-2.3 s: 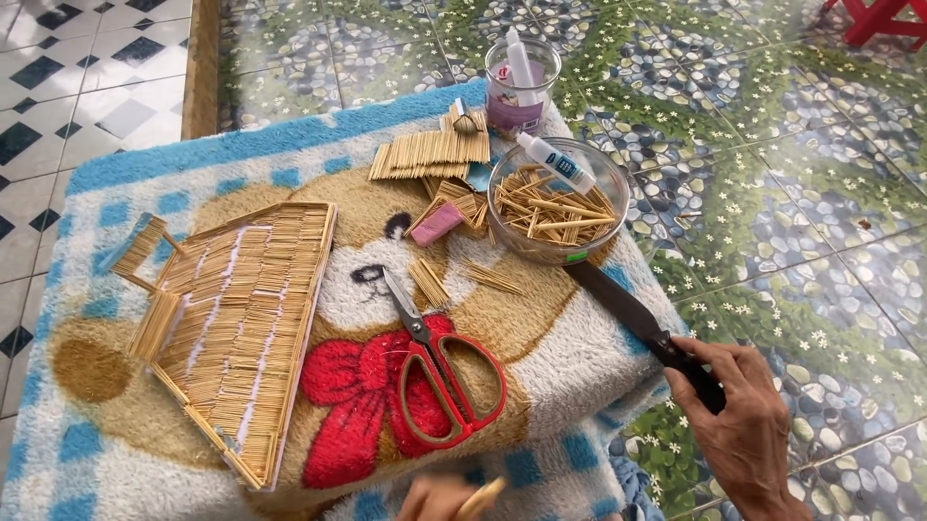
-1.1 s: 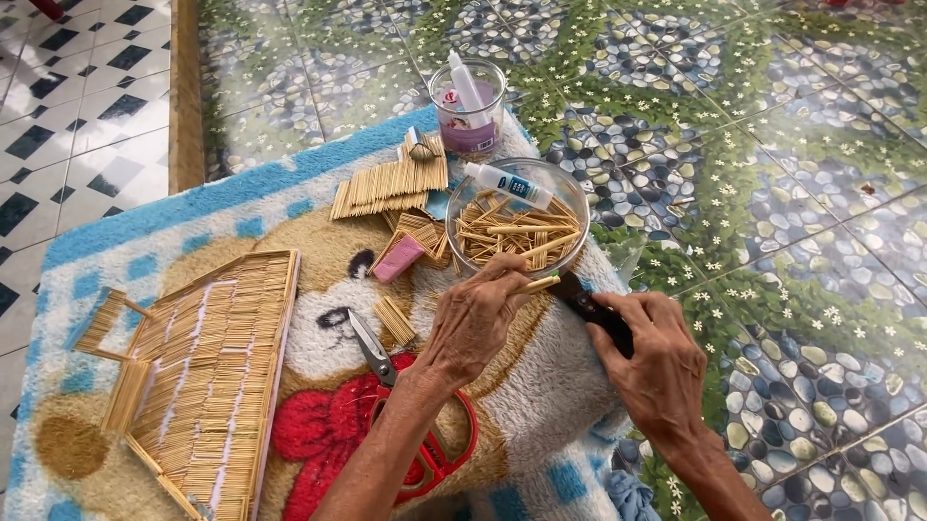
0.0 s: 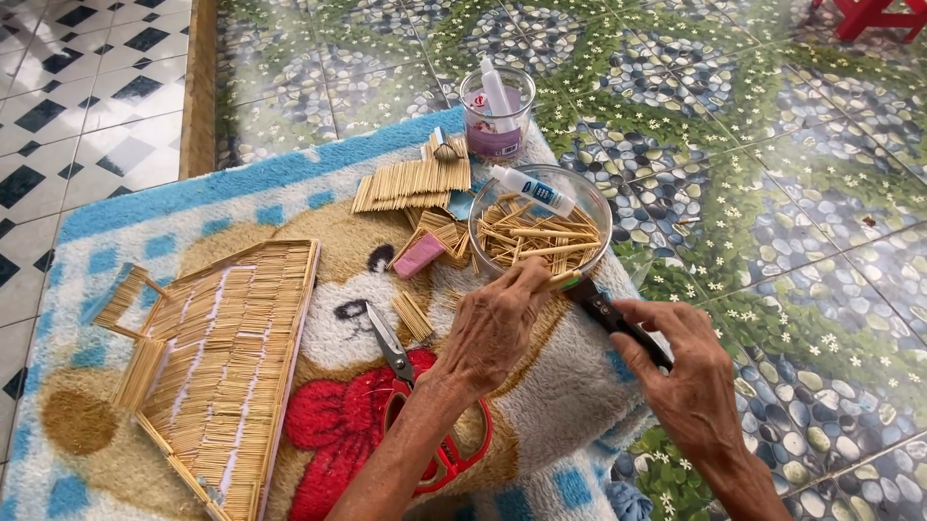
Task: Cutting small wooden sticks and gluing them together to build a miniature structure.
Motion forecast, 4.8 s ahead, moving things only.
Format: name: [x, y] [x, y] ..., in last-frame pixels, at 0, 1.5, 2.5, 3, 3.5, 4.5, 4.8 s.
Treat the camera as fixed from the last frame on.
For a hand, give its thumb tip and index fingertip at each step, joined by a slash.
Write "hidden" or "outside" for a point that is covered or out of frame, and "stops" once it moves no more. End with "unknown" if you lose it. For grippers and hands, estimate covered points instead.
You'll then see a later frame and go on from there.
pink sanding block: [417, 256] hidden [399, 259] [302, 462] outside outside outside
short wooden stick: [561, 276] [427, 236] outside outside outside outside outside
short wooden stick: [563, 281] [435, 239] outside outside outside outside outside
left hand: [549, 294]/[541, 292] [430, 266]/[446, 252] outside outside outside outside outside
right hand: [617, 346]/[621, 310] [578, 260]/[578, 244] [415, 256]/[406, 249] [356, 482]/[334, 433] outside outside outside

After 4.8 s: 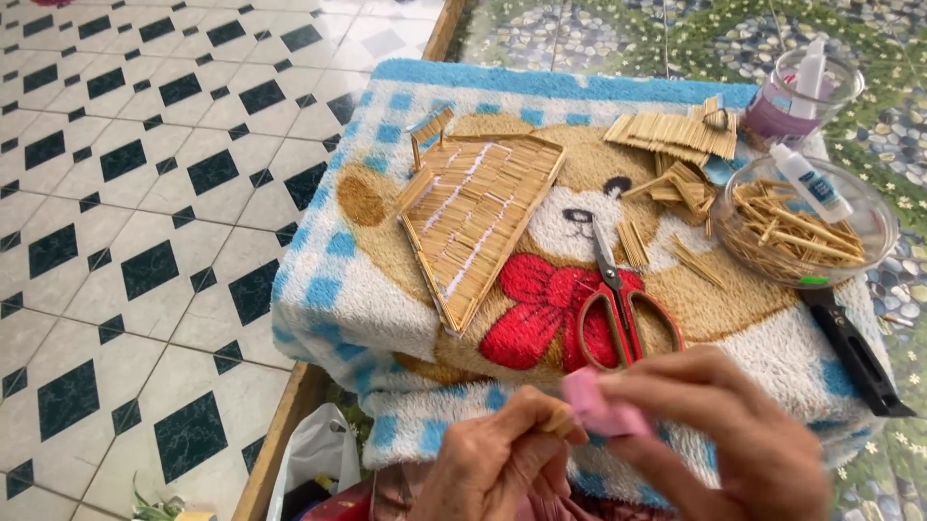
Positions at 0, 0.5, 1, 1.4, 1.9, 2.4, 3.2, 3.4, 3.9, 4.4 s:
pink sanding block: [604, 405] [578, 403] [613, 364] [581, 372] [569, 383] [573, 395] [714, 320] stops
short wooden stick: [553, 420] [534, 408] [519, 399] [524, 400] [518, 403] [517, 406] [490, 408] [504, 414] [511, 436] [511, 440]
short wooden stick: [563, 426] [545, 414] [531, 404] [535, 405] [530, 407] [529, 413] [504, 408] [517, 417] [525, 433] [521, 440]
left hand: [560, 432]/[580, 440] [550, 423]/[557, 433] [533, 420]/[553, 415] [532, 414]/[554, 411] [526, 413]/[546, 413] [521, 427]/[543, 426] [471, 366]/[485, 346] [501, 378]/[503, 358] [507, 387]/[514, 365] [524, 413]/[525, 391]
right hand: [606, 436]/[612, 380] [589, 433]/[582, 379] [625, 398]/[613, 346] [590, 403]/[570, 351] [577, 413]/[558, 360] [581, 429]/[553, 376] [702, 341]/[706, 316] [562, 439]/[549, 414] [523, 472]/[528, 461] [512, 462]/[525, 466]

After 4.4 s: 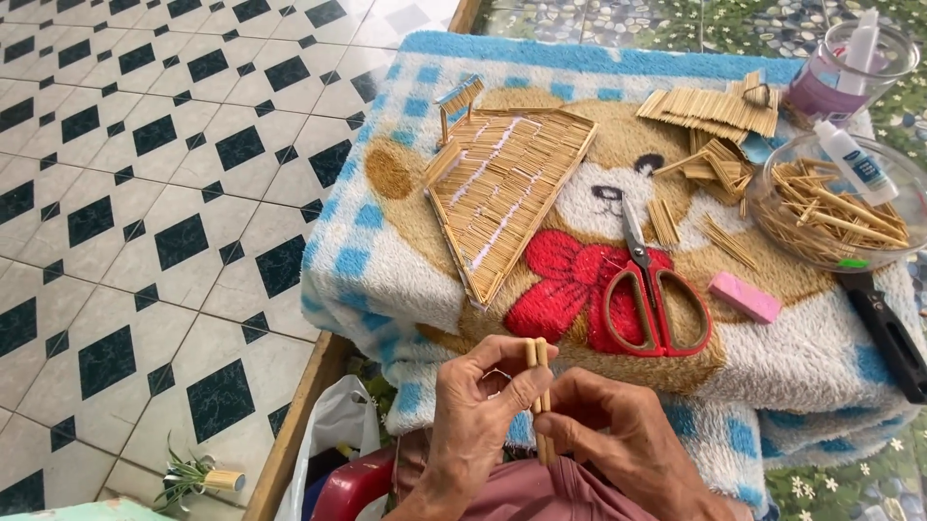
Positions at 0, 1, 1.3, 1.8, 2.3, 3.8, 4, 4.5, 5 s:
short wooden stick: [536, 399] [481, 187] [481, 164] [491, 162] [493, 159] [447, 148] [452, 149] [481, 160] [489, 160]
short wooden stick: [546, 399] [552, 146] [532, 142] [527, 134] [526, 144] stops
left hand: [551, 372]/[551, 352] [488, 176]/[486, 167] [488, 162]/[489, 153] [498, 163]/[496, 147] [501, 163]/[502, 145] [447, 148]/[439, 132] [454, 147]/[449, 135] [492, 163]/[488, 148] [498, 162]/[497, 150]
right hand: [536, 421]/[549, 427] [543, 167]/[542, 153] [524, 150]/[521, 139] [519, 147]/[530, 149] [523, 153]/[521, 153] [522, 158]/[524, 161] [522, 160]/[520, 156] [522, 160]/[522, 159] [521, 160]/[527, 161]

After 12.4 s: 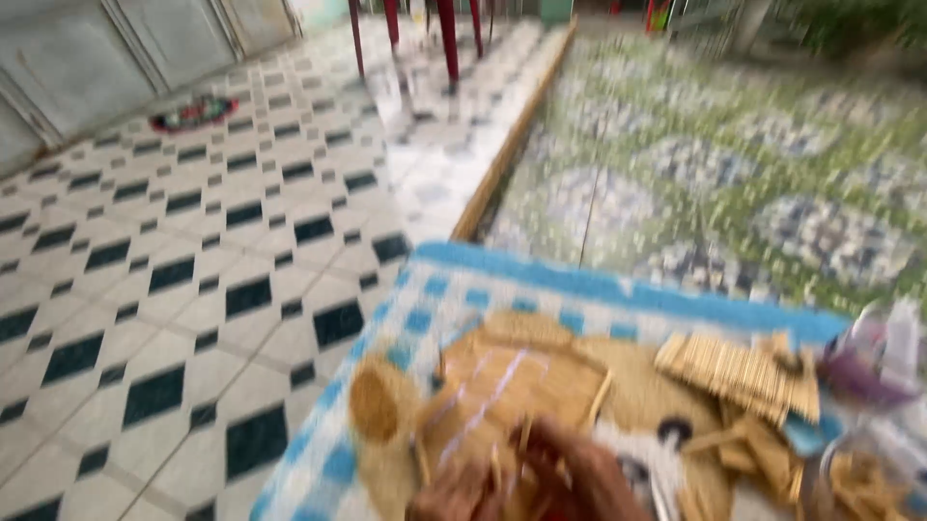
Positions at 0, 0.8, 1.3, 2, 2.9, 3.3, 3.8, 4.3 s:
short wooden stick: hidden [490, 472] [489, 478] [495, 483] [495, 484] [500, 489] [498, 479] [495, 477]
short wooden stick: [521, 449] [526, 440] [526, 439] [526, 439] [526, 437] [527, 436] [526, 439] [542, 426]
left hand: [496, 484]/[496, 452] [503, 492]/[503, 474] [504, 496]/[503, 478] [507, 497]/[506, 486] [505, 495]/[507, 489] [506, 499]/[510, 492] [508, 493]/[504, 495] [509, 494]/[510, 487]
right hand: [524, 457]/[514, 453] [522, 450]/[523, 444] [522, 451]/[522, 445] [524, 450]/[523, 446] [522, 451]/[522, 446] [523, 451]/[521, 443] [522, 451]/[525, 452] [534, 439]/[535, 429]

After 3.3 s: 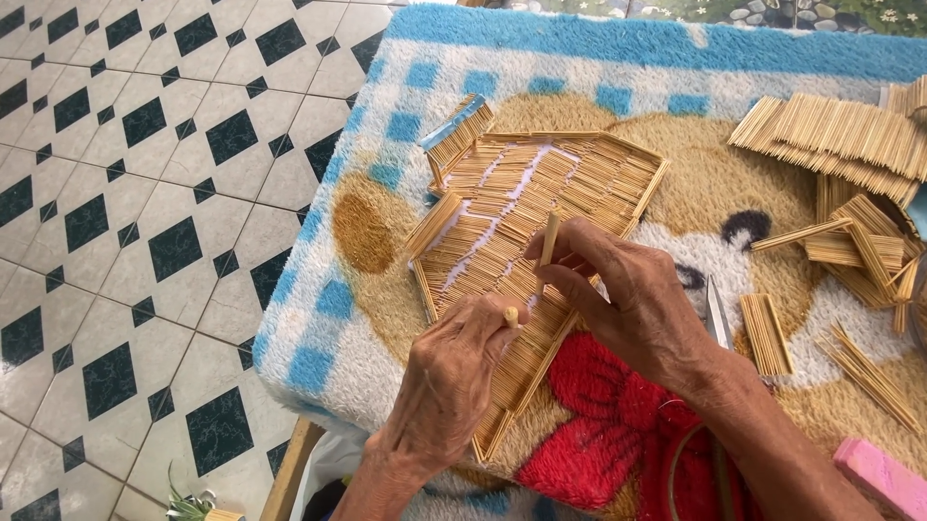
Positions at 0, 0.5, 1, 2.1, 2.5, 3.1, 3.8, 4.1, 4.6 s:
short wooden stick: [511, 318] [508, 307] [503, 306] [501, 313] [495, 308] [335, 284] [368, 338] [370, 313] [356, 251]
short wooden stick: [546, 253] [545, 256] [566, 238] [560, 248] [554, 249] [663, 163] [683, 154] [698, 150] [727, 148]
left hand: [519, 328]/[523, 321] [521, 323]/[516, 325] [523, 324]/[524, 315] [517, 324]/[519, 307] [517, 321]/[521, 307] [347, 301]/[376, 295] [370, 355]/[401, 363] [376, 331]/[407, 341] [358, 270]/[389, 277]
right hand: [541, 271]/[538, 263] [539, 271]/[544, 272] [556, 255]/[558, 243] [554, 262]/[555, 255] [549, 263]/[556, 263] [647, 185]/[634, 198] [675, 165]/[667, 177] [690, 163]/[690, 172] [714, 166]/[721, 171]

